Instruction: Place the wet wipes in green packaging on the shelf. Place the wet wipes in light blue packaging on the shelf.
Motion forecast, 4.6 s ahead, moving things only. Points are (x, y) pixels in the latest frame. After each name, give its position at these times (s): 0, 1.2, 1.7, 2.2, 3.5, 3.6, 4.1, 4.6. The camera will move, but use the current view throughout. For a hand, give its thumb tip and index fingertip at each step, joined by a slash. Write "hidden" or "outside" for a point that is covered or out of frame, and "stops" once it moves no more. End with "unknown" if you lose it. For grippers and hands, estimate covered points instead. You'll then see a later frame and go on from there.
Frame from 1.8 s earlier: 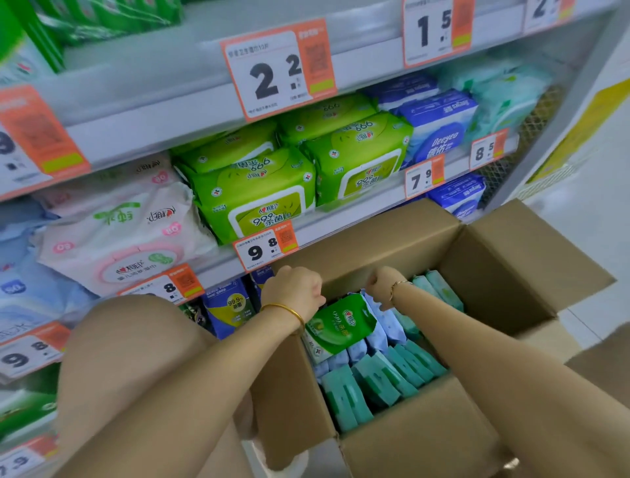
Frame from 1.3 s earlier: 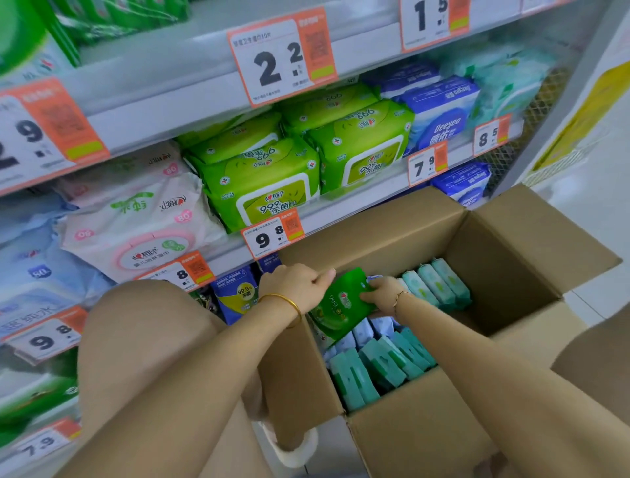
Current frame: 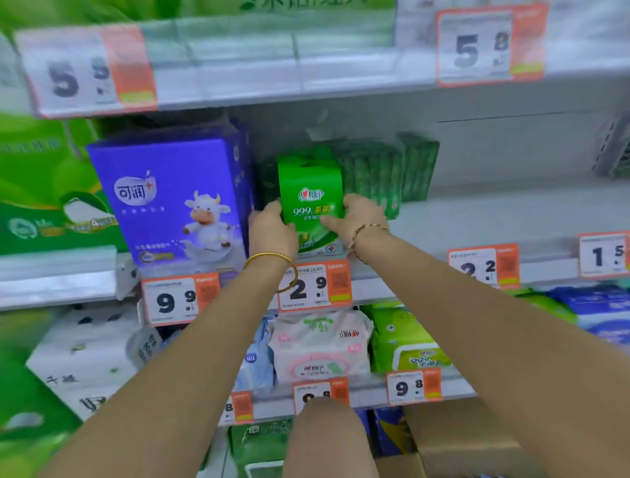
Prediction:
green wet wipes pack: (312, 205) (299, 207) stops
light blue wet wipes pack: hidden hidden hidden hidden (517, 364) (514, 353) (514, 217) (445, 170)
left hand: (288, 226)/(288, 210) (500, 397)/(508, 359) (494, 431)/(493, 415) (511, 473)/(512, 462) (501, 370)/(516, 343) (489, 352)/(511, 336) (496, 208)/(482, 216) (443, 173)/(451, 167)
right hand: (319, 215)/(336, 209) (527, 413)/(525, 394) (570, 468)/(566, 459) outside (559, 309)/(563, 339) (552, 309)/(554, 331) (511, 223)/(515, 213) (463, 173)/(455, 166)

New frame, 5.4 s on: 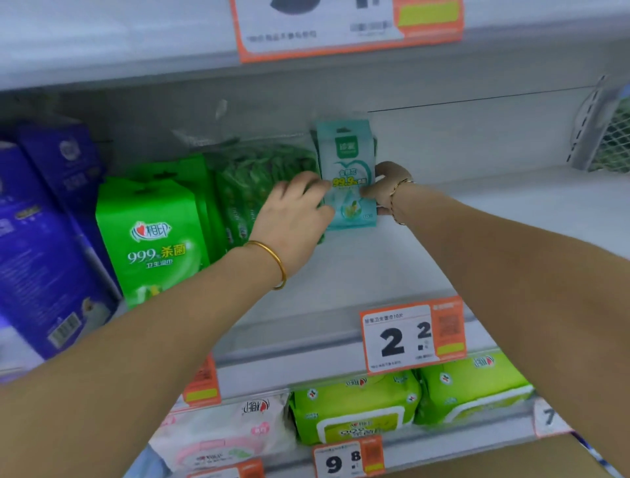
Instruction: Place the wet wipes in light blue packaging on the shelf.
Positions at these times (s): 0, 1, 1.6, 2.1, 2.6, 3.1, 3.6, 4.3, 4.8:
light blue wet wipes pack: (348, 174) (384, 280) stops
light blue wet wipes pack: hidden hidden outside outside outside outside outside (382, 200) (355, 187)
left hand: (302, 245)/(315, 233) outside outside outside outside outside outside (366, 209)/(372, 202) (334, 223)/(333, 199)
right hand: (358, 192)/(365, 183) outside outside outside outside outside outside (387, 212)/(385, 200) (356, 217)/(373, 193)

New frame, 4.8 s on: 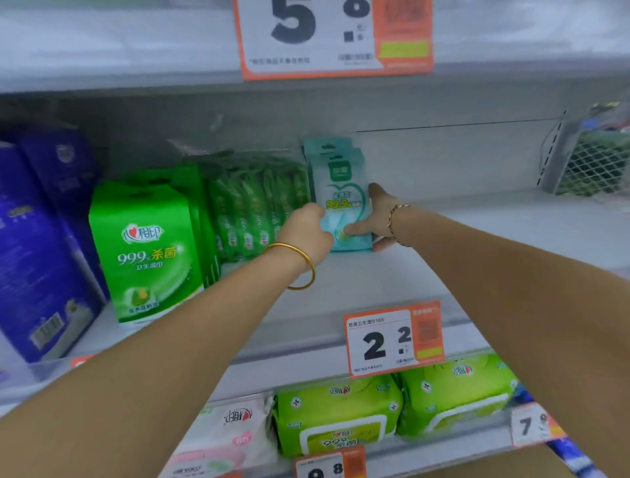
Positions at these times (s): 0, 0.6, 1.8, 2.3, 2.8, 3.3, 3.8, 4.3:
light blue wet wipes pack: hidden hidden outside outside outside (356, 189) (343, 199) (343, 199)
left hand: (322, 233)/(321, 211) (332, 238)/(346, 209) outside outside (410, 426)/(415, 443) (346, 224)/(350, 204) (332, 233)/(325, 225) (327, 237)/(316, 231)
right hand: (343, 228)/(359, 206) (361, 210)/(383, 194) outside outside outside/(448, 451) (359, 198)/(368, 183) (348, 209)/(360, 194) (348, 224)/(376, 191)

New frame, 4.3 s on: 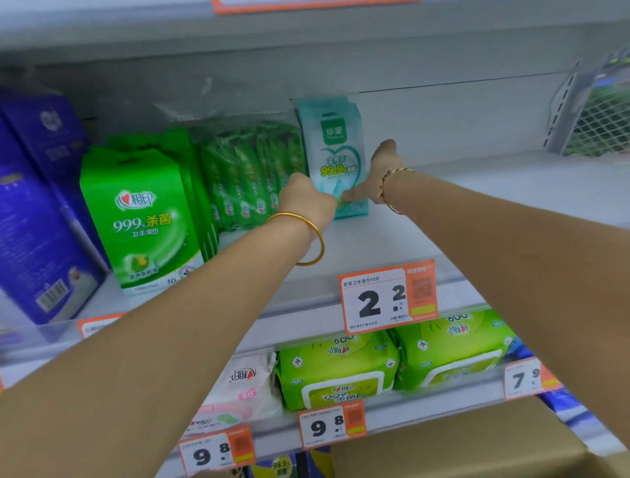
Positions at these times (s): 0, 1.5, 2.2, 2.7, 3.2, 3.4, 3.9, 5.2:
light blue wet wipes pack: (336, 160) hidden (345, 178) (345, 178) hidden hidden hidden hidden
light blue wet wipes pack: hidden outside (433, 474) (398, 235) (354, 142) (343, 170) (338, 166) hidden
left hand: (322, 202)/(312, 198) outside (406, 446)/(431, 441) (433, 195)/(414, 230) (340, 144)/(339, 146) (333, 196)/(328, 194) (310, 206)/(314, 208) outside
right hand: (345, 190)/(373, 154) outside (483, 390)/(504, 422) (383, 234)/(411, 229) (349, 191)/(359, 173) (346, 210)/(360, 187) (350, 198)/(372, 177) outside

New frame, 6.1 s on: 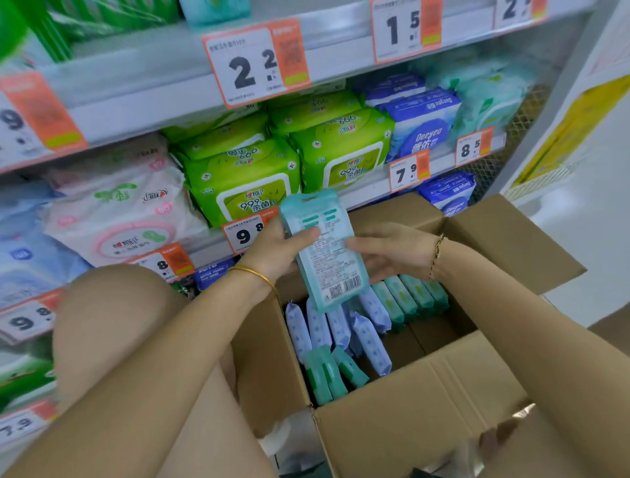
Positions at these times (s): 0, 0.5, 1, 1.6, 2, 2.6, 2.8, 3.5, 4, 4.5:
light blue wet wipes pack: (326, 248) (314, 233) (290, 78) outside outside outside stops
light blue wet wipes pack: (333, 374) (333, 374) (333, 374) (333, 374) (333, 374) (333, 374) (333, 374) (331, 369) (347, 316) (348, 257)
left hand: (318, 229)/(322, 215) (309, 215)/(317, 210) (280, 79)/(306, 64) outside outside outside (309, 196)/(309, 175) (322, 271)/(323, 259) (323, 286)/(331, 262) (342, 259)/(339, 244)
right hand: (343, 246)/(340, 252) (338, 232)/(331, 224) (329, 120)/(313, 112) outside outside outside (329, 175)/(323, 164) (328, 355)/(333, 358) (355, 278)/(355, 281) (382, 187)/(359, 206)

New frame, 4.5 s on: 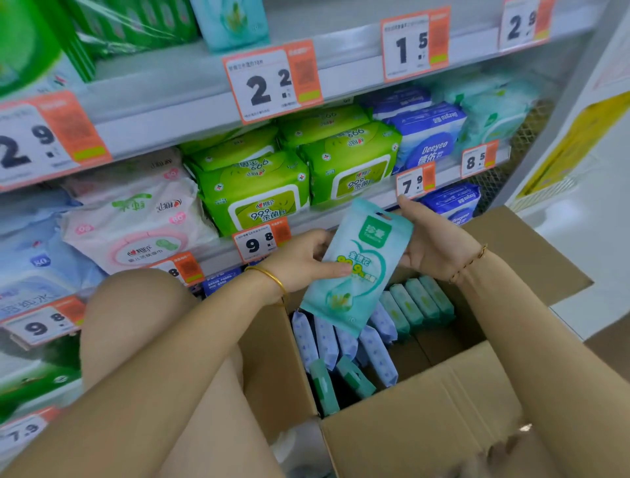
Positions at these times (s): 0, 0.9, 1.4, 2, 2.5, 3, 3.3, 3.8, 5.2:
light blue wet wipes pack: (357, 267) outside outside outside outside outside outside outside hidden
light blue wet wipes pack: (324, 387) (324, 387) (324, 387) (324, 387) (324, 387) (342, 357) (366, 292) (328, 95) outside
left hand: (351, 269)/(348, 254) outside (213, 1)/outside outside (339, 289)/(343, 275) (326, 286)/(330, 273) (349, 305)/(343, 289) (309, 110)/(302, 106) outside
right hand: (391, 199)/(368, 217) outside (241, 1)/outside outside (332, 359)/(348, 366) (344, 337)/(345, 343) (382, 257)/(374, 261) (339, 119)/(317, 109) outside

